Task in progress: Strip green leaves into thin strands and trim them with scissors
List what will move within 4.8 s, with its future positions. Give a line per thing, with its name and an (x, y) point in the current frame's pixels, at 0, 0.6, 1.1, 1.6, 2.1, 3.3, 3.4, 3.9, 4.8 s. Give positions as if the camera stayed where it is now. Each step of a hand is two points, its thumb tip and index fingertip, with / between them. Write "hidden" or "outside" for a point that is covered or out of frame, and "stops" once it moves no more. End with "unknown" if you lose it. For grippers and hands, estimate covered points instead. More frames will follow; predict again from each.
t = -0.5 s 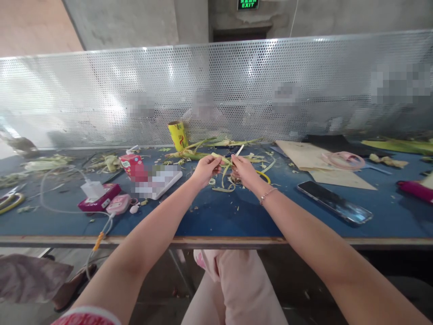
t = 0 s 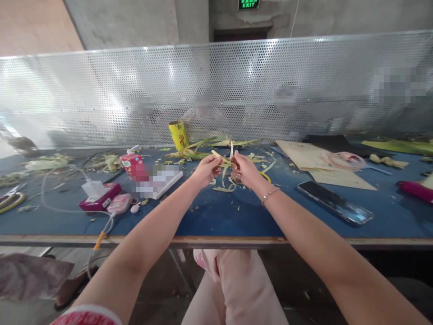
left hand: (224, 157)/(220, 160) (228, 159)/(223, 166) (224, 156)/(221, 164) (224, 159)/(221, 167) (230, 161)/(228, 165) (219, 159)/(219, 163) (218, 159)/(218, 163) (220, 166)/(221, 166) (224, 167)/(221, 166)
right hand: (234, 149)/(233, 161) (227, 159)/(232, 163) (225, 161)/(232, 167) (223, 163)/(229, 167) (223, 162)/(230, 166) (231, 167)/(227, 152) (228, 170)/(223, 154) (223, 167)/(220, 163) (221, 166)/(226, 167)

